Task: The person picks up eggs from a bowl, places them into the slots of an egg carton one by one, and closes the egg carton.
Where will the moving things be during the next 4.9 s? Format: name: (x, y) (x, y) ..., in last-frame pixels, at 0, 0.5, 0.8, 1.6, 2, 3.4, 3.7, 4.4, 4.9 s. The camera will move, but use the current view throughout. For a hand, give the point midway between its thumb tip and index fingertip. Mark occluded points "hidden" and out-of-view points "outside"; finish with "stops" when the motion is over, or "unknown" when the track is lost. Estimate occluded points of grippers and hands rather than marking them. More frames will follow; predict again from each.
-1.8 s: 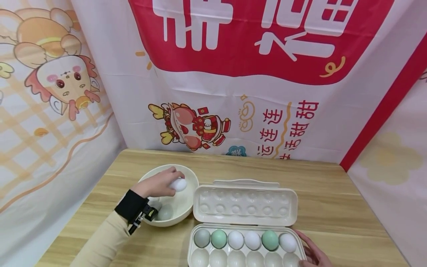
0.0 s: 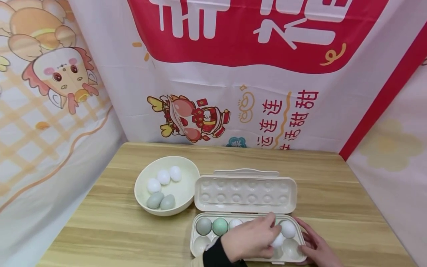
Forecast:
white egg: (276, 239) (293, 248) (293, 249) (296, 253) (296, 253) (292, 247) stops
grey-green egg: (167, 202) (167, 202) (167, 202) (167, 202) (167, 202) (167, 202) (169, 202) (173, 202) (177, 201)
left hand: (269, 239) (285, 248) (290, 247) (302, 253) (300, 252) (208, 200) (182, 194) (168, 199) (172, 200)

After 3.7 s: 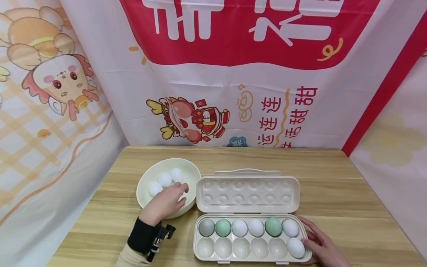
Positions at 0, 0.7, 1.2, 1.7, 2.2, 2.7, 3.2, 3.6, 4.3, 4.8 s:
grey-green egg: (171, 204) (174, 203) (178, 202) (177, 198) (178, 191) (189, 197) (218, 218) (236, 226) (278, 246) hidden
left hand: (183, 196) (170, 201) (174, 202) (174, 198) (176, 192) (189, 198) (212, 218) (231, 227) (274, 244) (279, 243)

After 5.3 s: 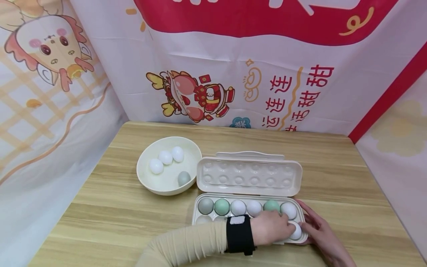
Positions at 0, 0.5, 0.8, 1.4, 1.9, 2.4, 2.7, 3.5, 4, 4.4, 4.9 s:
left hand: (278, 229) (277, 230) (272, 231) (250, 210) (224, 181) (196, 157) (182, 148) (177, 149) (179, 157) stops

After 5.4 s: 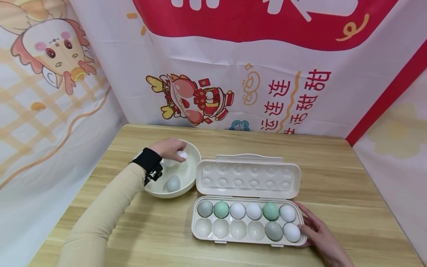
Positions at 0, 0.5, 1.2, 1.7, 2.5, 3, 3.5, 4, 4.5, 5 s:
white egg: (181, 155) (181, 156) (180, 166) (191, 180) (223, 202) (237, 217) (254, 225) (260, 230) stops
left hand: (180, 157) (179, 158) (179, 168) (190, 181) (221, 203) (235, 218) (251, 226) (256, 230) (253, 228) (252, 227)

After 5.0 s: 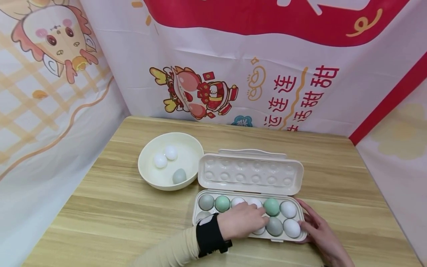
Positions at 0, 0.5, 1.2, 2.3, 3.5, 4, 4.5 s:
left hand: (254, 223) (248, 207) (231, 171) (196, 146) (178, 155) (174, 157) (175, 156)

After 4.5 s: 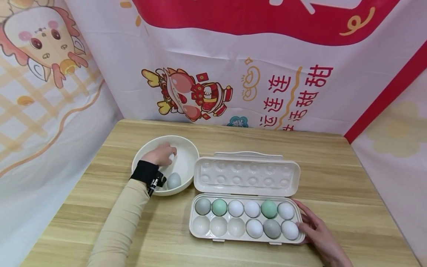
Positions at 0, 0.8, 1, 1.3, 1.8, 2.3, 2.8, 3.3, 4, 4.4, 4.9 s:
white egg: (171, 156) (175, 151) (175, 151) (176, 153) (185, 167) (196, 185) (221, 202) (240, 219) (244, 226) (239, 227) (237, 228)
left hand: (169, 159) (177, 151) (178, 151) (181, 154) (189, 167) (201, 185) (225, 201) (243, 219) (242, 230) (237, 229) (237, 225)

